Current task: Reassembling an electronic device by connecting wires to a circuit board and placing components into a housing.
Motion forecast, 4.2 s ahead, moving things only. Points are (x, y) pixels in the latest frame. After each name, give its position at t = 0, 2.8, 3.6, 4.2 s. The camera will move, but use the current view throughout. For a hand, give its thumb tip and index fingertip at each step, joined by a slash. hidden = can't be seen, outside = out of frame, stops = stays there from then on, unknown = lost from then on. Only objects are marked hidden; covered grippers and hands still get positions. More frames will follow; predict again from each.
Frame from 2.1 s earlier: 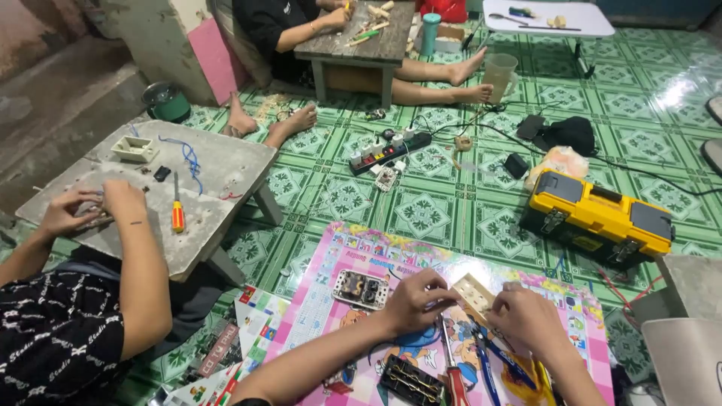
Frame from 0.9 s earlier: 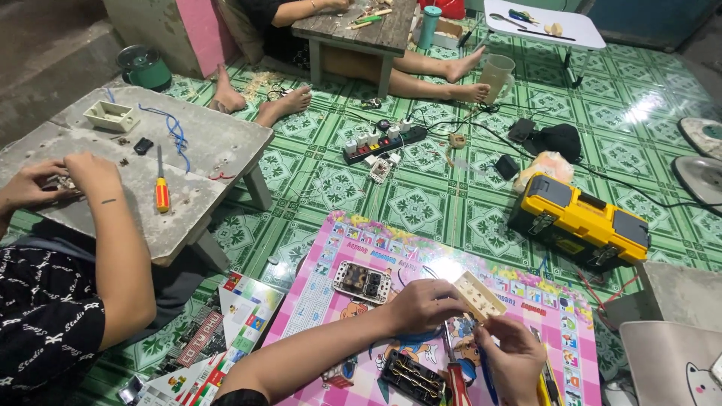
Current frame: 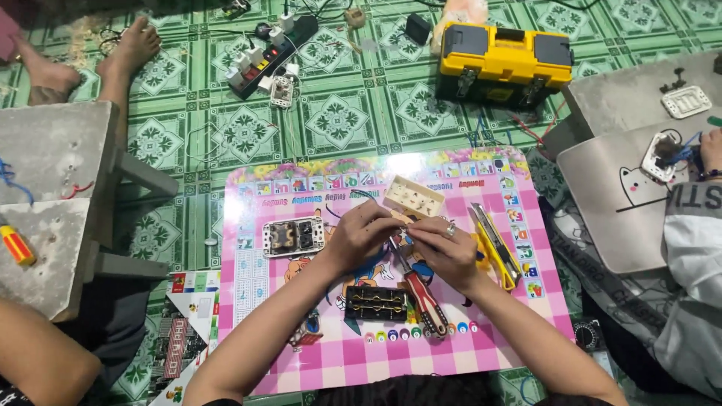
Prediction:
blue wire: (381, 239) hidden (383, 253) (372, 264)
left hand: (400, 225)/(402, 224) (397, 259)/(398, 251) (407, 245)/(404, 240) (399, 269)/(405, 264)
right hand: (410, 231)/(408, 233) (422, 249)/(424, 238) (416, 242)/(412, 237) (413, 270)/(408, 262)

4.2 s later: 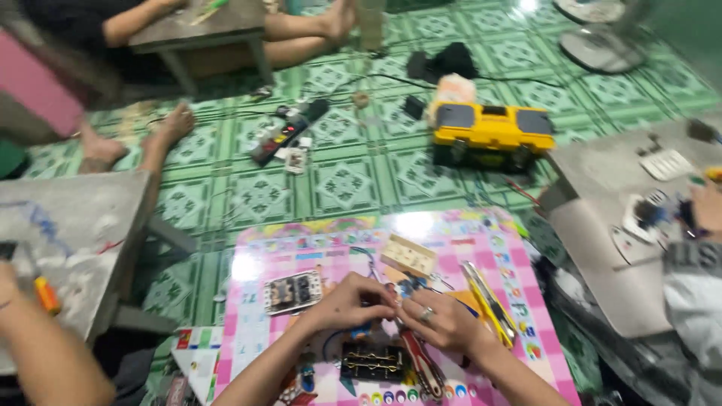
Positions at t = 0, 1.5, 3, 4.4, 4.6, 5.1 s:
blue-handled cutting pliers: hidden (404, 289) (404, 289) (430, 288) (444, 286) (415, 278)
blue wire: (363, 310) (367, 287) (367, 287) (362, 297) (362, 296) (366, 288)
left hand: (389, 315)/(395, 310) (386, 301)/(390, 296) (394, 309)/(396, 303) (375, 267)/(377, 260) (376, 269)/(377, 262) (384, 269)/(382, 264)
right hand: (402, 316)/(397, 307) (407, 299)/(406, 290) (411, 306)/(410, 298) (437, 312)/(450, 295) (445, 306)/(446, 273) (412, 283)/(411, 265)

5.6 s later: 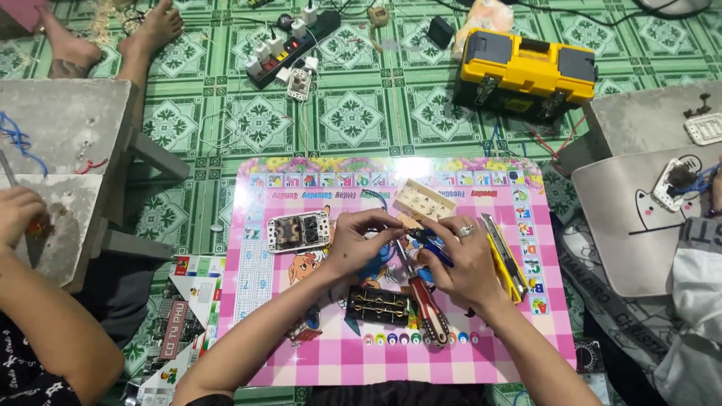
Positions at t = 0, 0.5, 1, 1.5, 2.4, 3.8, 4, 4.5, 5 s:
blue-handled cutting pliers: (430, 242) (430, 245) (429, 245) (431, 246) (413, 260) (430, 248) (426, 251) (420, 255) (427, 257)
blue wire: (384, 240) (384, 241) (384, 240) (386, 240) (362, 220) (383, 239) (385, 239) (382, 229) (375, 251)
left hand: (405, 233)/(404, 227) (406, 235)/(403, 225) (407, 235)/(403, 226) (407, 236)/(406, 225) (395, 236)/(397, 239) (406, 237)/(407, 237) (406, 234)/(404, 234) (398, 231)/(399, 236) (399, 240)/(402, 242)
right hand: (421, 249)/(421, 221) (423, 251)/(421, 223) (423, 251)/(420, 227) (425, 253)/(423, 231) (421, 257)/(406, 264) (422, 253)/(420, 229) (417, 255)/(417, 233) (411, 264)/(406, 245) (415, 259)/(417, 237)

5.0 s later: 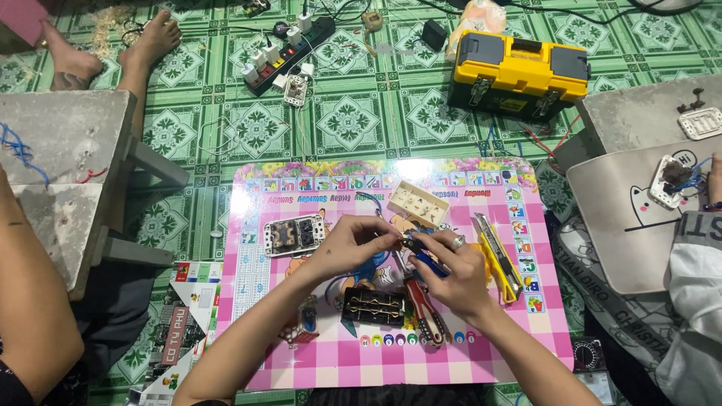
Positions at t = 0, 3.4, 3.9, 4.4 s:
blue-handled cutting pliers: (423, 256) hidden (450, 230) (424, 233)
blue wire: (372, 250) hidden hidden (350, 231)

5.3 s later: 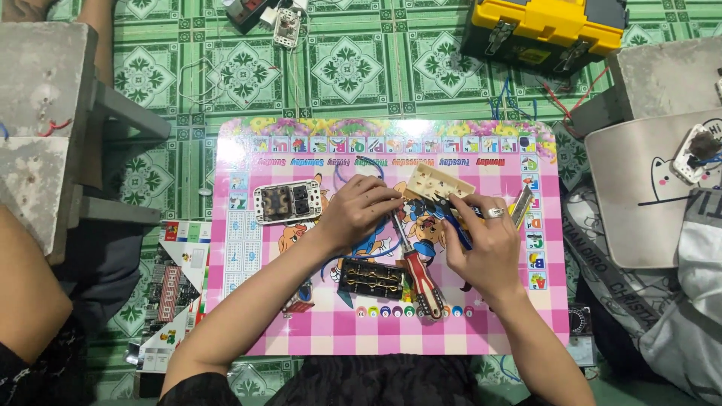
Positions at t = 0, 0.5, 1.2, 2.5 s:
blue-handled cutting pliers: (455, 220) (450, 223) (444, 233) (442, 229)
blue wire: (372, 220) (381, 212) (369, 208) (366, 206)
left hand: (399, 201)/(401, 203) (380, 190)/(391, 190) (351, 227)/(354, 219) (353, 214)/(349, 210)
right hand: (446, 216)/(450, 196) (442, 221)/(446, 202) (438, 235)/(441, 215) (440, 234)/(443, 217)

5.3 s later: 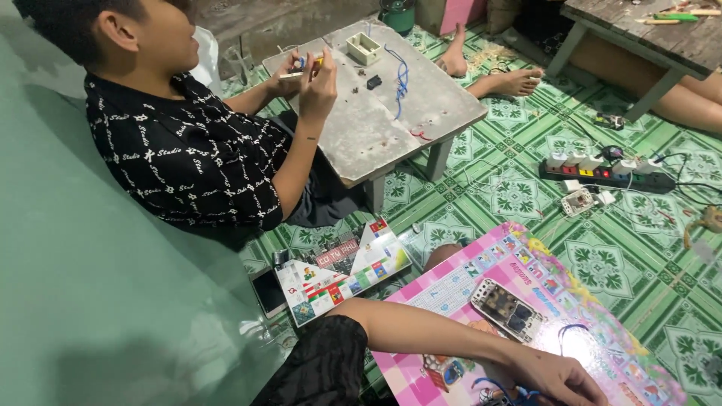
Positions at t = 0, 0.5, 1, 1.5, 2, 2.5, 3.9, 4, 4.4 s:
blue wire: (561, 355) (564, 363) (571, 381) (578, 401) (579, 403) (572, 394) (559, 367) (558, 365) (572, 372)
left hand: outside (599, 391)/outside outside outside/(610, 398) outside/(612, 403) outside/(606, 402) (585, 360)/(577, 359) (581, 358)/(574, 356) (584, 367)/(580, 366)

